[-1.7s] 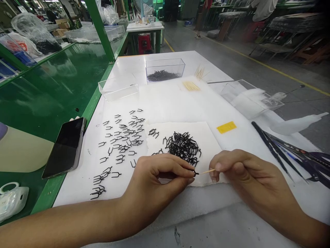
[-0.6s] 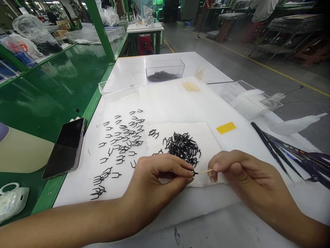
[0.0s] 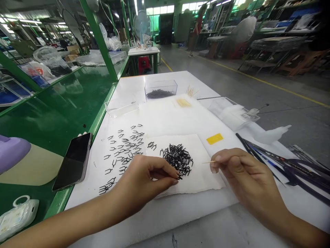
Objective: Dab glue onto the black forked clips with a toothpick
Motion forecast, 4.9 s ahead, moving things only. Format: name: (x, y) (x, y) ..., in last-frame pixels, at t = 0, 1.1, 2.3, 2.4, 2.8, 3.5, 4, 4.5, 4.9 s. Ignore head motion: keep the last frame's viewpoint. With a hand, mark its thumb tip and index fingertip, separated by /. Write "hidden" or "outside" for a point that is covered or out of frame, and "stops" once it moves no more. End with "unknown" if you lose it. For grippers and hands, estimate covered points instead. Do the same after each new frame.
wooden toothpick: (211, 162) (227, 158) (216, 151) (215, 149) (215, 149) (214, 151) (216, 150) (216, 156) (215, 158)
left hand: (173, 176)/(177, 178) (140, 143)/(142, 145) (176, 166)/(179, 164) (175, 165)/(179, 164) (173, 164)/(177, 167) (173, 163)/(174, 167) (174, 160)/(177, 164) (174, 158)/(176, 162) (187, 159)/(186, 163)
right hand: (229, 156)/(215, 161) (255, 151)/(229, 158) (227, 144)/(213, 148) (227, 143)/(213, 147) (226, 144)/(212, 147) (227, 144)/(211, 149) (229, 144)/(212, 149) (228, 149)/(210, 154) (229, 151)/(209, 155)

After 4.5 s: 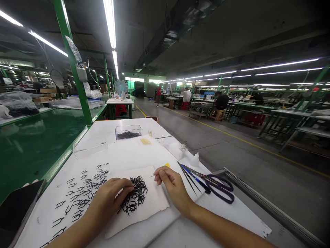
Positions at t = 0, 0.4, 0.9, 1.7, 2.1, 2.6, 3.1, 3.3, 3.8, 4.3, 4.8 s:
wooden toothpick: (155, 176) (153, 177) (149, 181) hidden hidden hidden hidden (142, 191) (147, 195) (150, 195) (154, 197)
black forked clip: hidden (138, 185) (141, 192) (138, 196) (142, 191) (142, 195) (141, 197) (141, 198) (141, 201) (141, 201) (143, 204)
left hand: (129, 186)/(131, 190) (137, 183)/(137, 188) (139, 193)/(143, 194) (134, 194)/(135, 196) (139, 190)/(140, 193) (140, 193)/(140, 193) (141, 195)/(140, 194) (142, 196)/(139, 194) (141, 202)/(139, 198) (140, 199)/(138, 201) (140, 201)/(140, 202)
right hand: (158, 169)/(154, 176) (157, 169)/(152, 176) (156, 174)/(149, 182) (146, 190)/(143, 195) (147, 187)/(140, 187) (146, 193)/(140, 190) (141, 195)/(137, 195) (140, 198)/(137, 199) (140, 200)/(139, 204) (140, 201)/(141, 207) (146, 201)/(142, 203)

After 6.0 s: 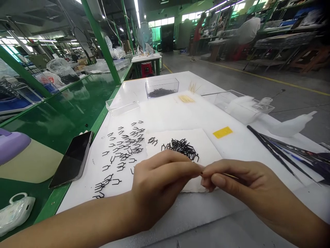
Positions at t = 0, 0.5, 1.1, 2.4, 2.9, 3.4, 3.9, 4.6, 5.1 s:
wooden toothpick: (224, 178) (229, 180) (232, 180) (230, 179) (233, 181) (235, 182) (236, 183) (236, 185) (238, 186)
black forked clip: (204, 174) (213, 185) (215, 187) (212, 186) (196, 162) (215, 187) (217, 191) (217, 191) (219, 193)
left hand: (192, 169)/(199, 167) (209, 189)/(211, 186) (210, 195)/(212, 191) (206, 197)/(211, 191) (188, 164)/(198, 170) (211, 196)/(214, 191) (209, 197)/(213, 195) (212, 200)/(214, 198) (212, 200)/(214, 198)
right hand: (204, 175)/(201, 181) (207, 184)/(208, 191) (207, 177)/(199, 185) (205, 184)/(205, 186) (242, 116)/(230, 121) (210, 183)/(209, 186) (210, 185)/(212, 189) (212, 188)/(213, 189) (214, 192)/(216, 194)

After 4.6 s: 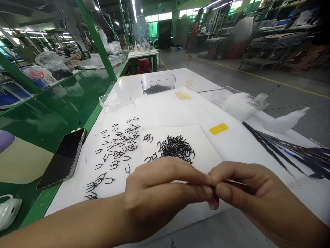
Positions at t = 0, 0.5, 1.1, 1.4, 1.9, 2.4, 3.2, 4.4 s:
wooden toothpick: (233, 181) (235, 183) (234, 182) (237, 184) (239, 185) (220, 151) (246, 119) (228, 123)
black forked clip: (213, 188) (215, 190) (213, 190) (216, 192) (216, 194) (183, 153) (184, 153) (185, 158)
left hand: (208, 198)/(210, 195) (207, 198)/(210, 195) (210, 201)/(212, 198) (208, 198)/(214, 197) (211, 204)/(214, 201) (182, 151)/(180, 149) (184, 149)/(183, 149) (185, 154)/(183, 157)
right hand: (208, 185)/(209, 186) (210, 189)/(212, 191) (208, 187)/(212, 189) (209, 190)/(214, 192) (209, 196)/(214, 198) (220, 161)/(213, 158) (243, 121)/(231, 116) (232, 112)/(230, 122)

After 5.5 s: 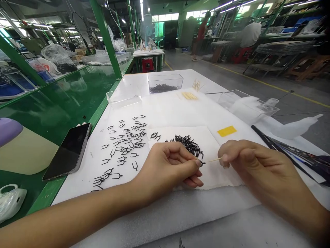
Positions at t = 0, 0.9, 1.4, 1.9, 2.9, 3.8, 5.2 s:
wooden toothpick: (217, 159) (215, 161) (214, 160) (214, 160) (221, 160) (221, 160) (241, 126)
left hand: (206, 169)/(197, 166) (205, 168)/(197, 166) (207, 170)/(197, 167) (207, 170)/(197, 165) (201, 168)/(202, 168) stops
right hand: (238, 149)/(222, 162) (234, 151)/(221, 165) (233, 151)/(218, 162) (234, 152)/(219, 164) (246, 148)/(228, 161) (243, 148)/(226, 162) (259, 117)/(245, 128)

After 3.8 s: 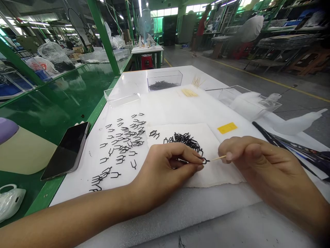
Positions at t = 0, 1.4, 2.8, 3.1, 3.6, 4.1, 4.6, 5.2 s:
wooden toothpick: (221, 158) (243, 123) (239, 136) (231, 153) (223, 159) (223, 159) (234, 153) (227, 141)
black forked clip: (205, 161) (204, 160) (203, 160) (204, 161) (206, 164) (206, 164) (205, 163) (197, 163)
left hand: (204, 166)/(203, 168) (201, 164)/(202, 166) (199, 165)/(202, 166) (199, 166)/(202, 167) (201, 167)/(204, 169) (201, 168)/(204, 171) (199, 165)/(203, 169) (191, 163)/(193, 167)
right hand: (244, 144)/(227, 159) (262, 113)/(247, 125) (252, 122)/(232, 133) (249, 137)/(230, 149) (240, 143)/(226, 160) (241, 143)/(228, 160) (255, 137)/(235, 149) (243, 124)/(224, 137)

